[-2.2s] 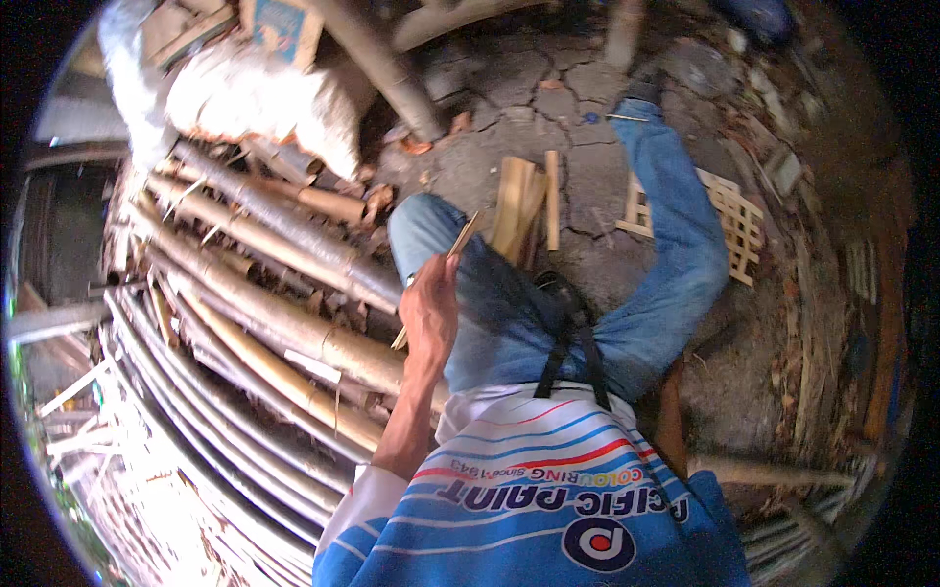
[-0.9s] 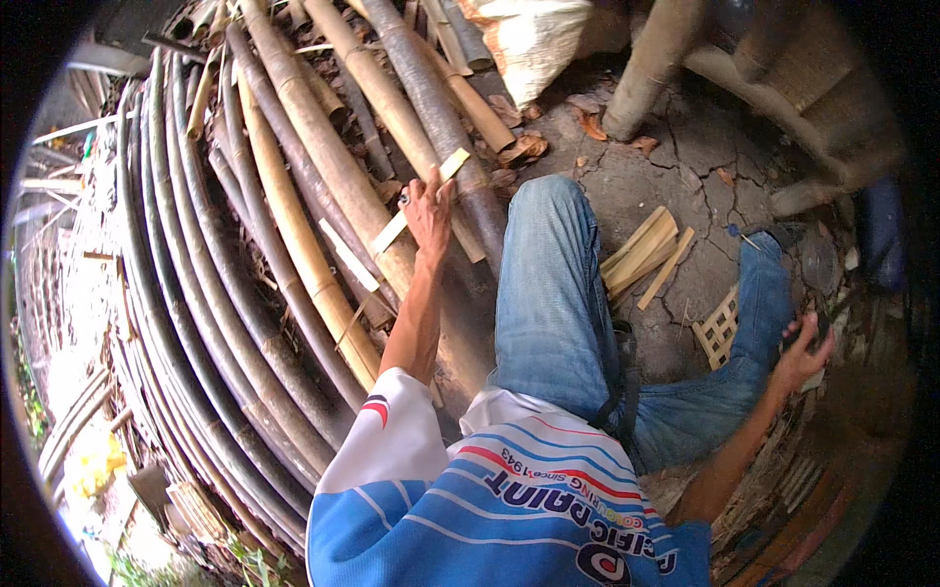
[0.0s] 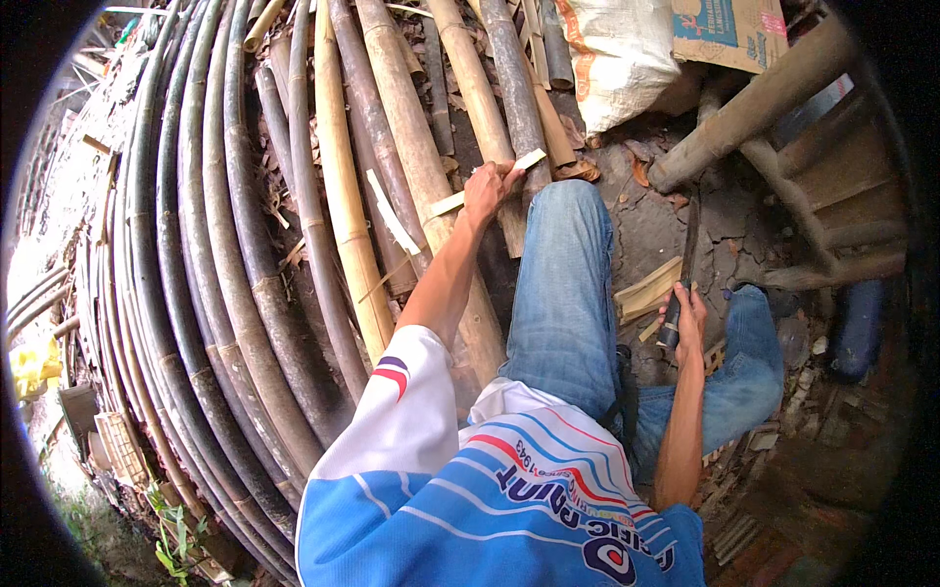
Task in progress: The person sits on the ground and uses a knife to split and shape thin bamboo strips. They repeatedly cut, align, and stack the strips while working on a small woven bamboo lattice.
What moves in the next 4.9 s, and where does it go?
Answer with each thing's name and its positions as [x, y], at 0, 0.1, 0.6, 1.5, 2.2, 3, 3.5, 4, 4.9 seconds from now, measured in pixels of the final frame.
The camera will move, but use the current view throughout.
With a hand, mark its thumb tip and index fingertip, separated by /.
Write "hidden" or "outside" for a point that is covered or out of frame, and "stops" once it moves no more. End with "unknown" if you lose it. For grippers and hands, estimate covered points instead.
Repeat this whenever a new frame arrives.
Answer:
bamboo strip: [488, 182] [494, 181] [492, 182] [495, 182] [500, 178] [510, 168] [502, 180] [500, 167] [516, 156]
bamboo strip: [445, 205] [452, 203] [452, 203] [486, 187] [492, 184] [496, 180] [491, 185] [490, 171] hidden
large knife with black handle: [686, 267] [690, 272] [674, 256] [561, 163] [540, 147] [539, 146] [545, 160] [547, 149] [585, 134]
left hand: [522, 171]/[513, 169] [526, 170]/[517, 170] [523, 173]/[514, 169] [518, 174]/[509, 163] [521, 170]/[509, 162] [524, 167]/[510, 168] [526, 168]/[510, 165] [536, 161]/[519, 156] [531, 151]/[523, 155]
right hand: [679, 284]/[676, 291] [684, 288]/[678, 295] [666, 270]/[665, 275] [579, 193]/[579, 179] [564, 182]/[560, 167] [565, 180]/[561, 164] [567, 182]/[564, 168] [572, 184]/[571, 176] [584, 177]/[591, 176]

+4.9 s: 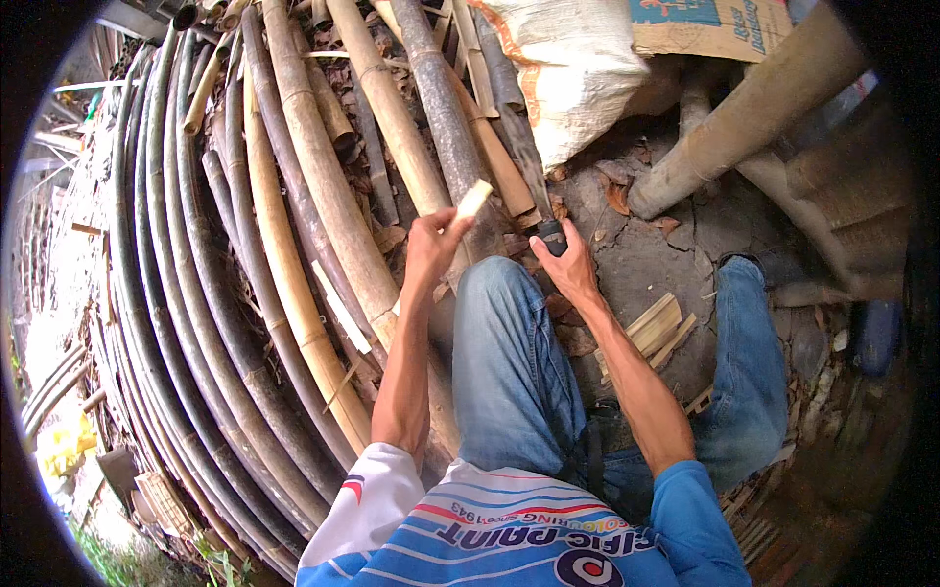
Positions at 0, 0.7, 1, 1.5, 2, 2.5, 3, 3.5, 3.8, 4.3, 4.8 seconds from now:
bamboo strip: [452, 225] [451, 186] [456, 203] [454, 208] [432, 161] [464, 229] stops
large knife with black handle: [532, 179] [511, 203] [473, 241] [472, 253] [525, 206] [503, 208] [479, 209] [476, 206] [471, 208] [478, 215] [477, 202]
left hand: [468, 216]/[463, 219] [427, 150]/[428, 161] [445, 154]/[445, 161] [435, 154]/[450, 153] [425, 152]/[440, 158] [469, 236]/[455, 233] [468, 237]/[455, 236] [463, 229]/[455, 242] [457, 229]/[452, 243] [460, 239]/[455, 252] [463, 233]/[459, 249]
right hand: [534, 237]/[546, 229] [530, 265]/[547, 249] [525, 275]/[542, 263] [524, 287]/[538, 272] [547, 255]/[563, 250] [528, 255]/[540, 239] [508, 246]/[522, 238] [504, 248]/[522, 238] [505, 247]/[522, 235] stops

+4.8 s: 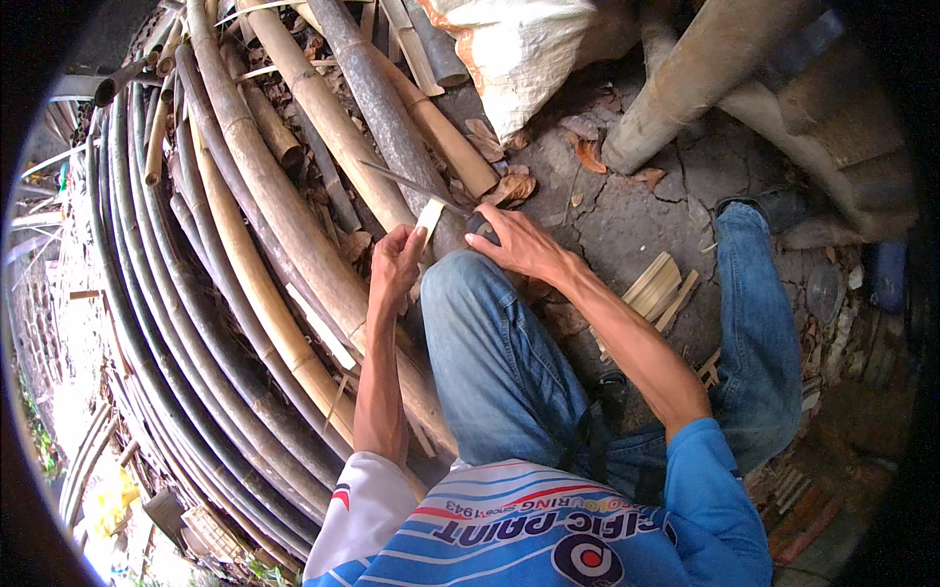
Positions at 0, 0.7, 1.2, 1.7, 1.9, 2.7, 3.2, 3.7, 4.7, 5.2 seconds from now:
bamboo strip: [423, 227] [424, 230] [418, 250] [422, 233] [424, 231] stops
bamboo strip: [414, 251] [416, 252] [371, 273] stops
large knife with black handle: [429, 195] [427, 201] [425, 200] [416, 200] [409, 189] [424, 196] [425, 203] [428, 178] [417, 171] [420, 175]
left hand: [422, 230]/[423, 247] [421, 230]/[428, 238] [381, 239]/[362, 229] [426, 234]/[427, 260] [427, 233]/[429, 258] stops

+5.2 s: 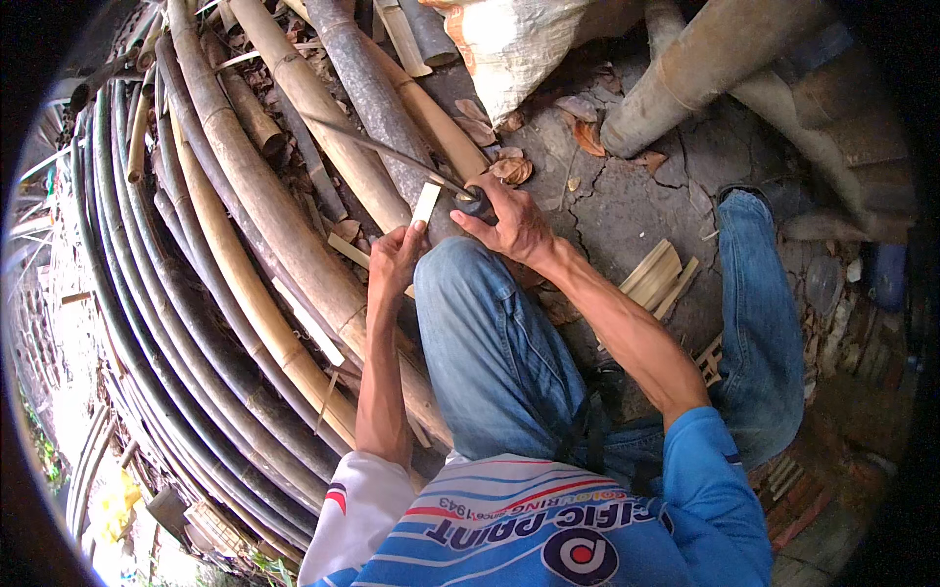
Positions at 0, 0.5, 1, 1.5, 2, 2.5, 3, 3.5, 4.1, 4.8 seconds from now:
bamboo strip: [420, 214] [418, 213] [497, 255] [535, 325] [521, 341] [531, 328] [540, 320] [552, 318] [575, 311] [593, 303]
large knife with black handle: [408, 160] [527, 185] [592, 255] stops
left hand: [421, 222]/[426, 248] [417, 223]/[415, 247] [488, 260]/[467, 285] [553, 305]/[529, 305] [559, 309]/[532, 308] [567, 300]/[545, 297] [580, 292]/[552, 292] [582, 290]/[565, 293] [595, 295]/[584, 298] [612, 278]/[597, 293]
right hand: [455, 215]/[474, 189] [532, 221]/[549, 214] [550, 228]/[545, 212] [593, 279]/[606, 273] [587, 281]/[598, 280] [593, 274]/[603, 275] [597, 271]/[605, 271] [610, 266]/[617, 265] [611, 270]/[619, 241] [636, 267]/[642, 252]

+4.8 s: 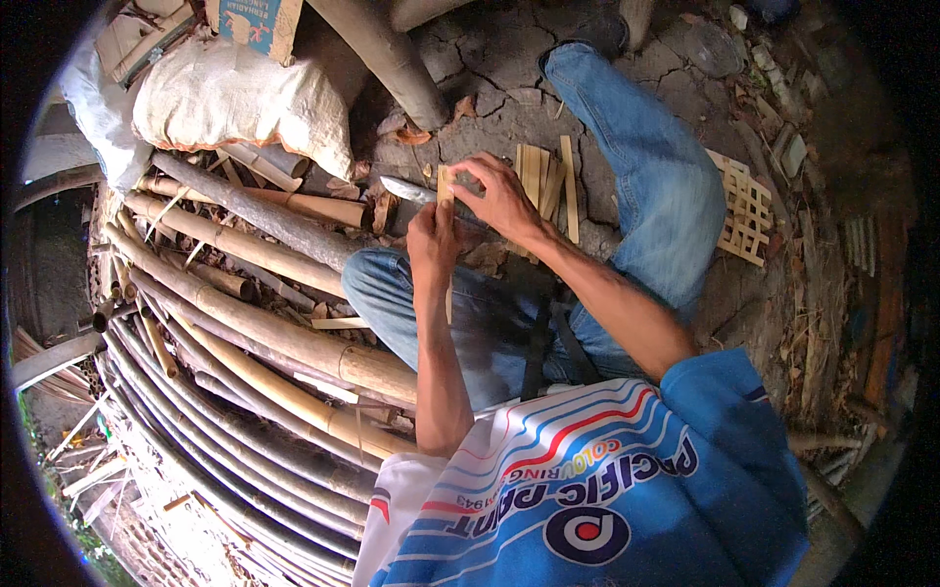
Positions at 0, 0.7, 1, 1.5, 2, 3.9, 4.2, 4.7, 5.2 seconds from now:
bamboo strip: [446, 227] [451, 208] [440, 219] [477, 214] [515, 203] [506, 188] [349, 192] [335, 290] [339, 288]
bamboo strip: [341, 323] [341, 323] [341, 323] [341, 323] [346, 318] [500, 217] [493, 210] [471, 193] [471, 193]
large knife with black handle: [429, 201] [429, 201] [429, 201] [429, 201] [429, 201] [429, 201] [429, 201] [433, 196] [361, 212]
left hand: [447, 202]/[458, 221] [449, 210]/[462, 238] [437, 209]/[458, 229] [397, 221]/[421, 228] [373, 303]/[360, 305] [506, 187]/[522, 198] [342, 184]/[357, 179] [332, 290]/[347, 293] [337, 287]/[350, 297]
right hand: [459, 181]/[458, 168] [454, 163]/[454, 178] [452, 159]/[450, 174] [475, 153]/[464, 164] [528, 123]/[526, 158] [514, 160]/[513, 161] [470, 172]/[467, 173] [477, 220]/[476, 196] [403, 228]/[406, 210]

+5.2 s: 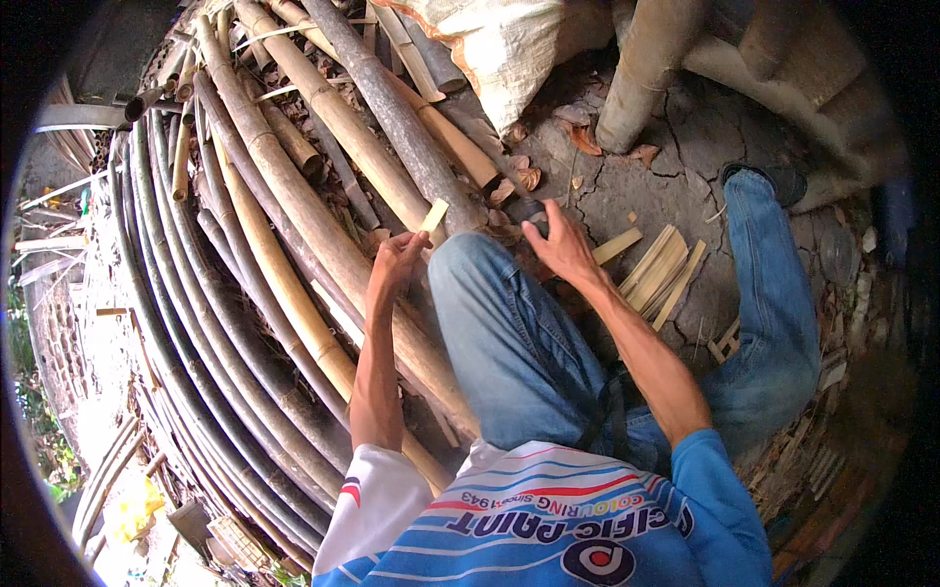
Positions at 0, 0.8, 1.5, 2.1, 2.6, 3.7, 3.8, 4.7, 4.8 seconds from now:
bamboo strip: [425, 232] [437, 230] [442, 230] [443, 230] [442, 231] [442, 229] [442, 228] [553, 130] [556, 180]
bamboo strip: [614, 247] [614, 247] [614, 247] [614, 247] [614, 247] [614, 247] [614, 247] [637, 247] [628, 250]
large knife with black handle: [514, 185] [477, 191] [429, 178] [437, 191] [433, 188] [441, 187] [438, 186] [578, 233] [578, 233]
left hand: [425, 232]/[428, 248] [436, 233]/[441, 250] [440, 237]/[445, 258] [441, 237]/[450, 257] [440, 240]/[447, 258] [440, 238]/[448, 257] [441, 238]/[448, 257] [543, 119]/[551, 113] [552, 156]/[558, 152]
right hand: [532, 224]/[543, 206] [497, 225]/[512, 207] [485, 220]/[491, 195] [491, 226]/[494, 201] [487, 226]/[490, 201] [490, 229]/[496, 207] [486, 228]/[493, 203] [594, 256]/[602, 248] [600, 265]/[607, 255]

